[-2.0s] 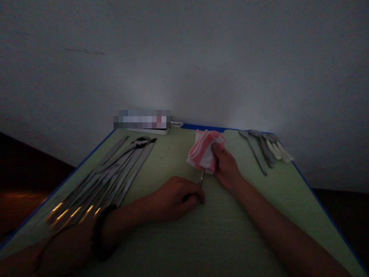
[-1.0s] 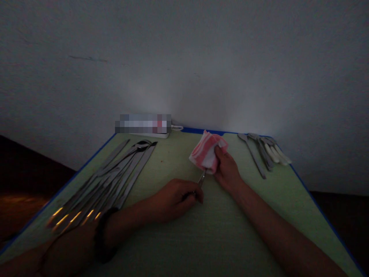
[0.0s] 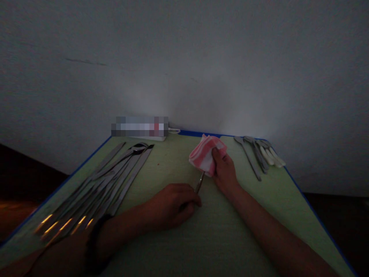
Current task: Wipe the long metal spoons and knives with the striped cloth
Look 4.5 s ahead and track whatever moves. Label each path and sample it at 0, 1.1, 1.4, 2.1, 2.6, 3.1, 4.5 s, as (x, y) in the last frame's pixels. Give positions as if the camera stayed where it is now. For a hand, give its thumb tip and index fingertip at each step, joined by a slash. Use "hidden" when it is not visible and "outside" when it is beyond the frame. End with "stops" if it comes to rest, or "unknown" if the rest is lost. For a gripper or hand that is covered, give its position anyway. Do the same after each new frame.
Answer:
pink and white striped cloth: (206, 155) (211, 154) (209, 156) (193, 169) (189, 168) (193, 167) (206, 157)
long metal spoon: (201, 179) (204, 179) (203, 176) (197, 164) (198, 163) (204, 162) (199, 178)
left hand: (193, 204)/(200, 208) (195, 208)/(205, 212) (197, 195)/(205, 189) (196, 192)/(189, 205) (197, 190)/(189, 198) (195, 178)/(185, 199) (194, 196)/(185, 206)
right hand: (215, 150)/(210, 151) (220, 150)/(217, 148) (217, 152)/(213, 154) (200, 163)/(195, 166) (198, 164)/(194, 166) (202, 163)/(197, 164) (215, 151)/(211, 154)

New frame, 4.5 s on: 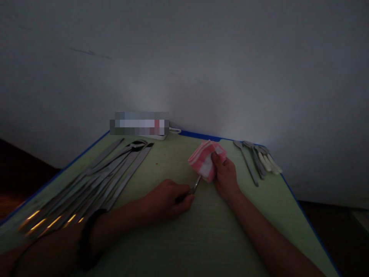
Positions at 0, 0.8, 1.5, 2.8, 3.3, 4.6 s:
pink and white striped cloth: (206, 159) (205, 164) (206, 169) (196, 173) (202, 179) (207, 179)
long metal spoon: (198, 180) (197, 184) (192, 188) (202, 168) (223, 169) (235, 159)
left hand: (192, 199)/(182, 208) (193, 207)/(181, 220) (194, 196)/(191, 208) (194, 183)/(189, 199) (190, 188)/(194, 188) (189, 194)/(202, 184)
right hand: (215, 154)/(211, 156) (213, 156)/(210, 156) (208, 163)/(208, 157) (211, 158)/(201, 156) (226, 147)/(219, 154) (238, 160)/(238, 161)

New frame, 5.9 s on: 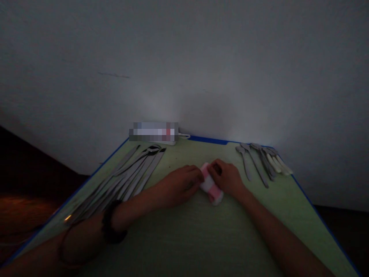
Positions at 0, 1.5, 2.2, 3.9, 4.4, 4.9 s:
pink and white striped cloth: (211, 184) (208, 183) (207, 179) (229, 150) (221, 154) (211, 154)
long metal spoon: (139, 158) (177, 170) (183, 177) (204, 170) (208, 169) (200, 168)
left hand: (199, 184)/(204, 184) (179, 171)/(173, 177) (178, 187)/(172, 189) (199, 181)/(199, 186) (203, 180)/(206, 182) (201, 177)/(205, 178)
right hand: (210, 168)/(211, 170) (211, 168)/(211, 170) (212, 165)/(213, 168) (243, 151)/(234, 146) (232, 153)/(226, 153) (219, 169)/(213, 154)

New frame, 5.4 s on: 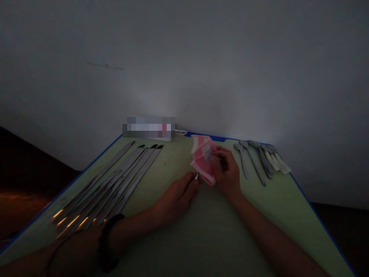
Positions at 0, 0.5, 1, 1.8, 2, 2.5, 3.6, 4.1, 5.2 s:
pink and white striped cloth: (204, 158) (206, 164) (203, 159) (207, 155) (210, 153) (204, 160) (210, 153) (206, 159) (211, 155)
left hand: (199, 182)/(201, 187) (202, 184)/(204, 189) (202, 180)/(203, 185) (202, 187)/(206, 190) (200, 180)/(203, 187) (202, 181)/(202, 192) (200, 180)/(199, 192) (198, 186)/(200, 191) (200, 184)/(189, 201)
right hand: (214, 161)/(212, 154) (219, 155)/(215, 158) (217, 155)/(215, 159) (216, 163)/(214, 157) (226, 152)/(220, 151) (213, 163)/(211, 157) (213, 160)/(208, 156) (209, 167)/(206, 160) (215, 156)/(207, 161)

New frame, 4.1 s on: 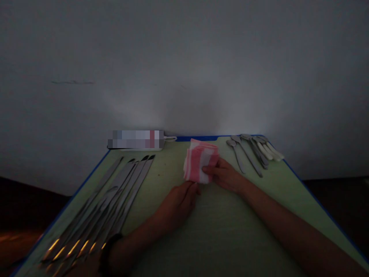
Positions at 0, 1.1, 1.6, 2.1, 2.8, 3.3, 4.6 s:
pink and white striped cloth: (200, 162) (204, 157) (209, 155) (213, 152) (214, 149) (210, 152) (211, 154)
long metal spoon: (196, 184) (195, 180) (196, 174) stops
left hand: (196, 191)/(200, 195) (197, 189)/(190, 208) (191, 180)/(185, 201) (195, 184)/(191, 201) (196, 187)/(192, 201) (192, 181)/(190, 194) (189, 186)/(188, 198)
right hand: (204, 169)/(200, 163) (208, 157)/(202, 164) (208, 160)/(208, 154) (218, 149)/(207, 153) (217, 147)/(211, 148) (211, 151)/(208, 150) (221, 146)/(212, 145)

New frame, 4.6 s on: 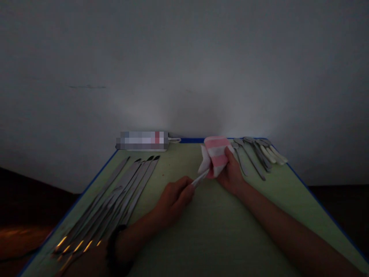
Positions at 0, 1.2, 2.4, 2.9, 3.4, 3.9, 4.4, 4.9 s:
pink and white striped cloth: (215, 156) (208, 157) (204, 162) (201, 160) (208, 154) (206, 163) (205, 172) (207, 165)
long metal spoon: (201, 177) (199, 163) (200, 184) (197, 179) (201, 177) (200, 186) stops
left hand: (193, 187)/(192, 198) (191, 177)/(189, 186) (200, 194)/(193, 204) (196, 186)/(190, 204) (199, 189)/(193, 206) (202, 195)/(194, 209) (201, 200)/(195, 211) (202, 197)/(196, 209)
right hand: (225, 148)/(216, 147) (217, 155)/(218, 153) (216, 162)/(213, 154) (215, 156)/(210, 154) (227, 149)/(216, 148) (210, 157)/(207, 156) (207, 165)/(205, 162) (211, 156)/(208, 160)

